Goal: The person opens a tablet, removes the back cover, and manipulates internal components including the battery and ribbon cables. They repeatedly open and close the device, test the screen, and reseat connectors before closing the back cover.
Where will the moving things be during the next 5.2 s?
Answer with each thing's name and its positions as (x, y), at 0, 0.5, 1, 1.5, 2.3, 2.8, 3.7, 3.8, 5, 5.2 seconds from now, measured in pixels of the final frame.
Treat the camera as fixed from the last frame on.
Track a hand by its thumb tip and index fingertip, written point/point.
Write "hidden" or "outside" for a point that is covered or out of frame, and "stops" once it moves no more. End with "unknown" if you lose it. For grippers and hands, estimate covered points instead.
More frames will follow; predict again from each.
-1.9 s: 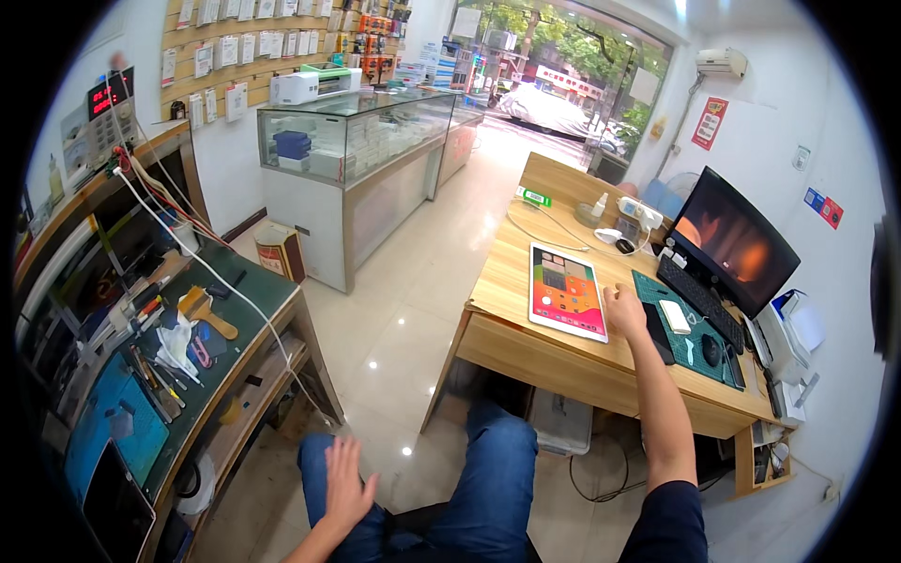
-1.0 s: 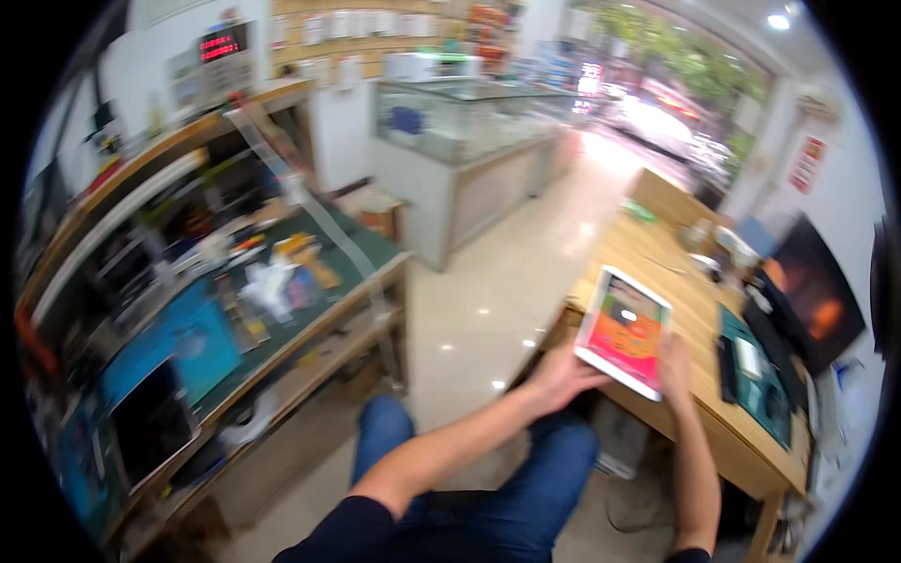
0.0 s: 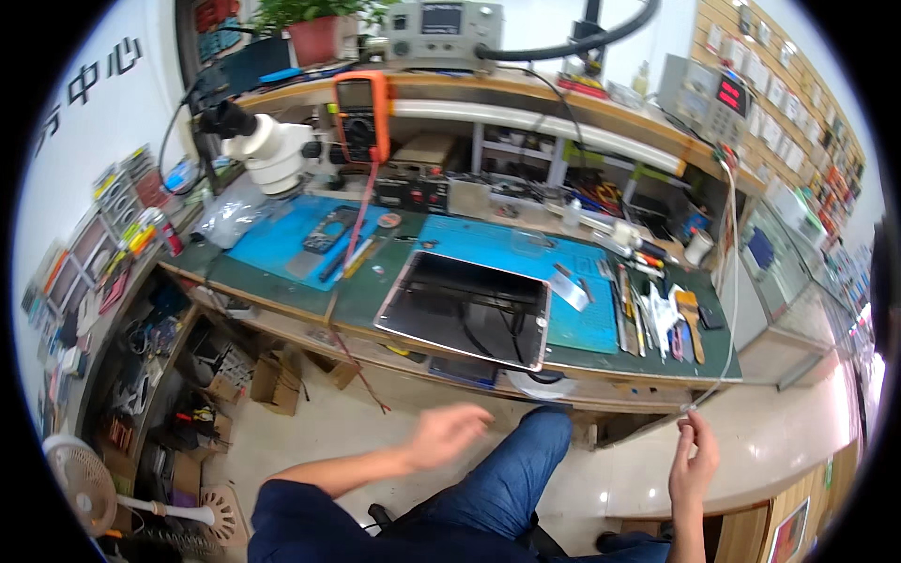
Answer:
tablet display panel with silver back: (466, 308) (466, 308) (466, 308) (466, 308) (466, 308) (468, 311) (473, 308) (474, 308) (470, 295) (456, 286)
small white plastic card: (569, 291) (569, 291) (578, 279) (586, 269) stops
left hand: (475, 428)/(487, 417) (313, 105)/(331, 126) (307, 104)/(324, 110) (383, 350)/(350, 292) (377, 324)/(386, 316) (392, 305)/(400, 304) (406, 285)/(399, 295) (406, 286)/(399, 294) (401, 246)/(419, 264) (382, 235)/(407, 250)
right hand: (688, 430)/(690, 417) (630, 357)/(631, 343) (557, 294)/(575, 278) (595, 272)/(596, 263) (572, 297)/(567, 289) (586, 312)/(583, 305) (585, 322)/(582, 314) stops

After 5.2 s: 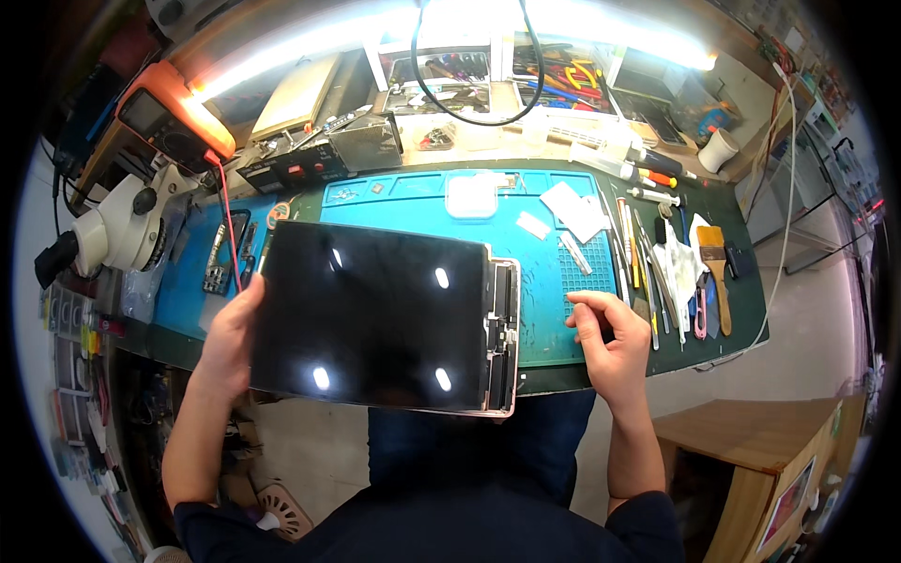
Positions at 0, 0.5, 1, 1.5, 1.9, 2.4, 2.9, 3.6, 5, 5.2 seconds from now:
tablet display panel with silver back: (373, 320) (282, 310) (417, 262) (730, 238) (715, 244) (713, 247) (717, 254) (706, 260) (703, 268) (702, 268)
rose-gold tablet body with battery: (408, 332) (408, 332) (408, 332) (408, 332) (416, 330) (440, 333) (462, 319) (465, 326) stops
left hand: (256, 273)/(298, 273) (181, 264)/(215, 254) (295, 134)/(359, 135) (440, 334)/(465, 255) (380, 401)/(386, 386) (422, 412)/(423, 392) (468, 405)/(464, 385) (463, 330)/(450, 255) (430, 279)/(434, 256) (429, 278)/(433, 255)
right hand: (580, 309)/(573, 298) (596, 283)/(587, 265) (510, 116)/(491, 142) (671, 142)/(643, 156) (631, 219)/(603, 159) (644, 151)/(624, 158) (665, 161)/(646, 157) (661, 168)/(645, 174) (663, 168)/(639, 182) (661, 166)/(638, 181)

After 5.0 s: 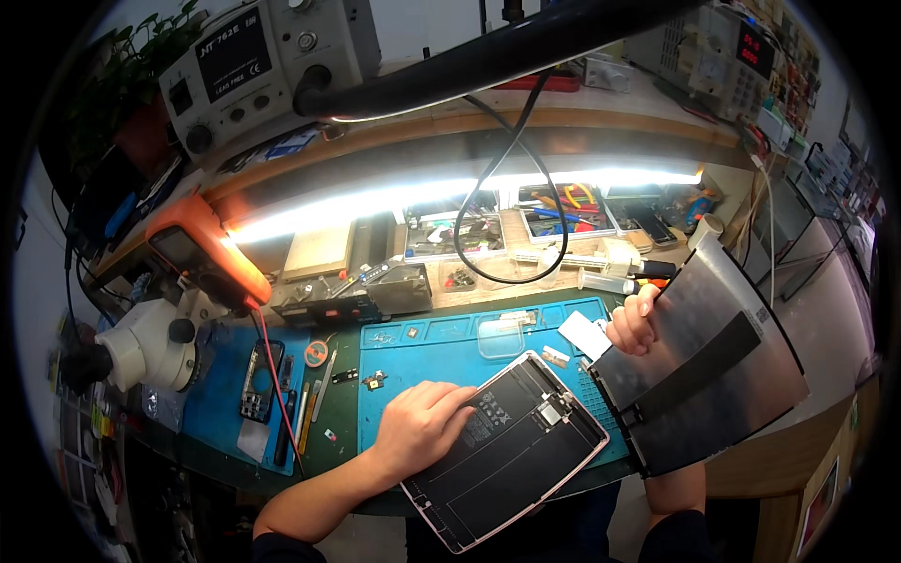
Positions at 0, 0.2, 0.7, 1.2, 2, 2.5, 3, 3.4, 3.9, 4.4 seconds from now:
left hand: (470, 412)/(472, 393) (469, 411)/(472, 392) (468, 410)/(470, 394) (466, 410)/(468, 393) (462, 407)/(468, 386) (456, 399)/(438, 351) (433, 391)/(414, 332) (442, 397)/(418, 335) (442, 398)/(422, 337) (440, 400)/(424, 338)
right hand: (662, 297)/(644, 317) (661, 294)/(643, 315) (657, 296)/(643, 317) (655, 290)/(641, 317) (661, 291)/(645, 314) (662, 291)/(644, 313) (650, 289)/(637, 310) (657, 297)/(647, 295) (677, 287)/(651, 288) (671, 290)/(651, 284)

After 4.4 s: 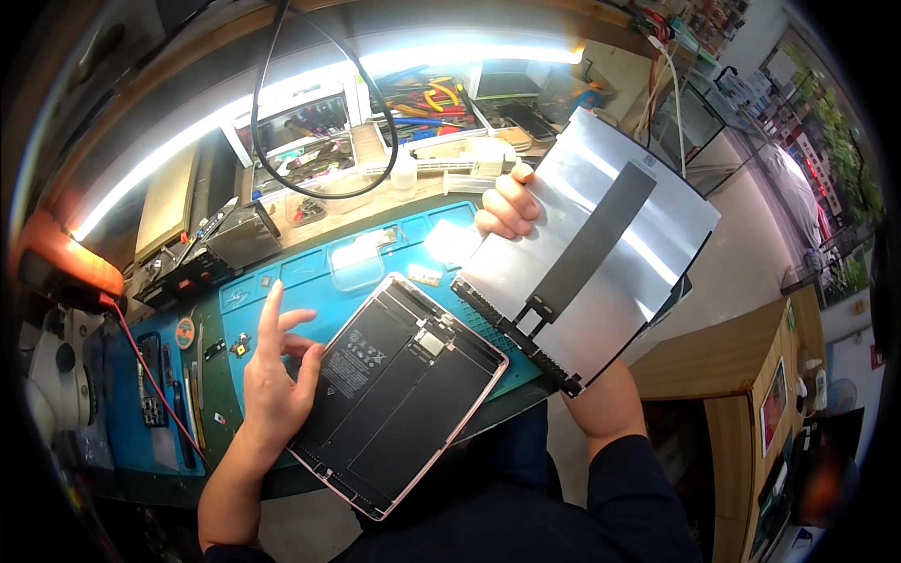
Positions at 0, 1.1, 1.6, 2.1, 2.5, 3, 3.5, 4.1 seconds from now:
tablet display panel with silver back: (590, 248) (544, 224) (501, 254) (556, 234) (561, 237) (593, 186) (505, 230) (507, 227)
left hand: (311, 351)/(274, 285) (419, 266)/(379, 201) (414, 305)/(419, 265) (453, 282)/(454, 279) (457, 276)/(462, 258) (367, 447)/(356, 370) (372, 386)/(373, 340) (433, 323)/(453, 295)
right hand: (556, 181)/(526, 174) (427, 216)/(397, 184) (484, 165)/(413, 155) (714, 213)/(635, 173) (632, 263)/(613, 214) (635, 206)/(632, 181) (517, 301)/(524, 277) (536, 257)/(520, 241)

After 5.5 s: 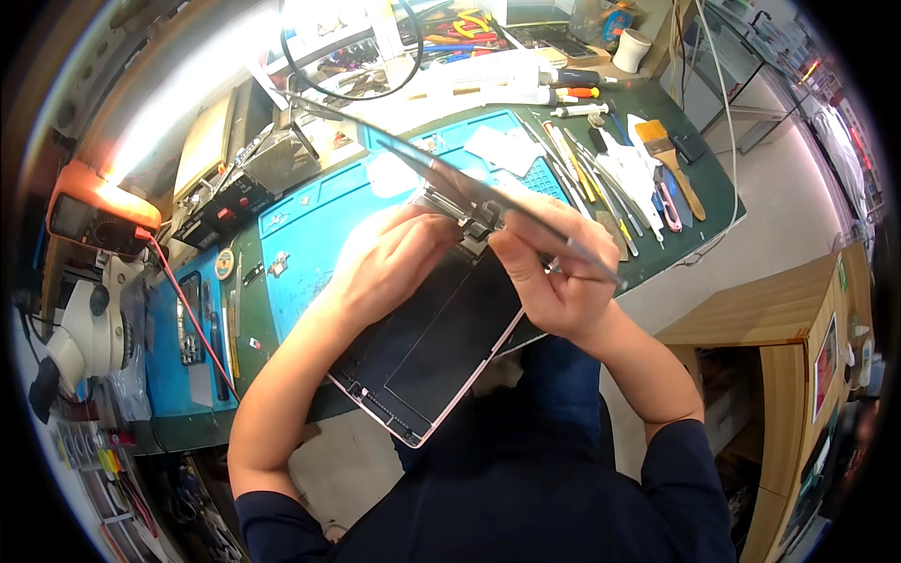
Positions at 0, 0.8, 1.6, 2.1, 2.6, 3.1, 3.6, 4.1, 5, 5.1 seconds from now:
tablet display panel with silver back: (458, 183) (427, 225) (454, 199) (466, 193) (479, 166) (458, 195) (457, 201) (472, 191) stops
left hand: (445, 244)/(448, 230) (443, 251)/(446, 237) (443, 256)/(447, 242) (434, 262)/(448, 241) (444, 249)/(456, 229) (438, 254)/(456, 232) (445, 253)/(456, 235) (448, 254)/(455, 238) (439, 260)/(463, 236) (439, 260)/(464, 236)
right hand: (503, 242)/(490, 204) (484, 248)/(463, 222) (492, 249)/(476, 213) (495, 246)/(477, 213) (488, 236)/(498, 203) (486, 248)/(478, 221) (495, 252)/(473, 220) (485, 258)/(484, 224) (495, 245)/(483, 214) (492, 248)/(485, 218)

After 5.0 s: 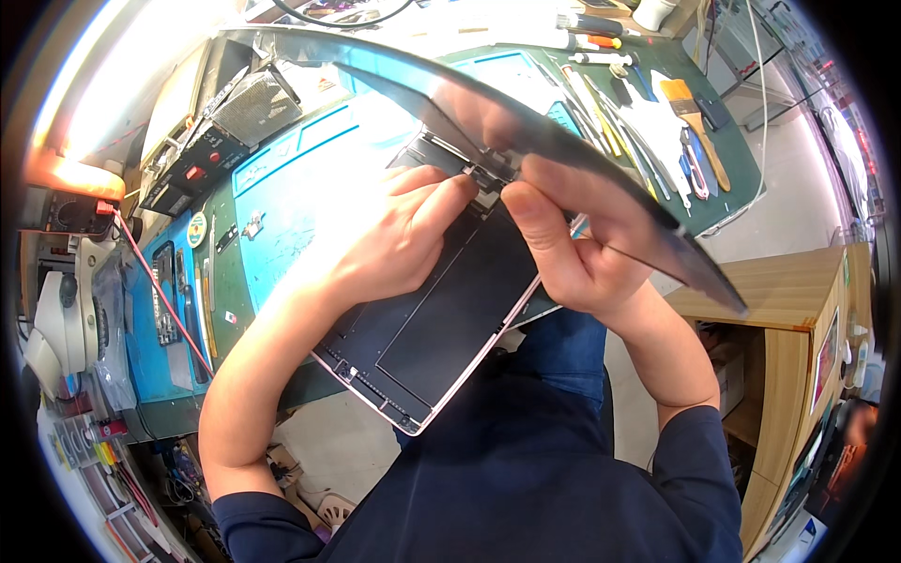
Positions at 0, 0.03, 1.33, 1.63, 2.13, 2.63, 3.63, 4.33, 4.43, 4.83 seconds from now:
tablet display panel with silver back: (493, 124) (491, 124) (506, 107) (508, 112) (534, 76) (536, 72) (534, 58) (533, 61) (533, 59) (524, 58)
left hand: (440, 214)/(470, 186) (440, 214)/(471, 186) (416, 209)/(449, 196) (415, 204)/(450, 187) (446, 189)/(446, 143) (456, 184)/(440, 130) (457, 181)/(455, 124) (446, 189)/(453, 131) (444, 186)/(448, 127) (445, 181)/(445, 125)
right hand: (516, 194)/(509, 151) (513, 198)/(510, 156) (496, 189)/(517, 153) (498, 195)/(510, 158) (532, 162)/(536, 123) (582, 90)/(579, 57) (590, 86)/(575, 63) (562, 112)/(563, 91) (562, 111)/(561, 91) (559, 107)/(556, 84)

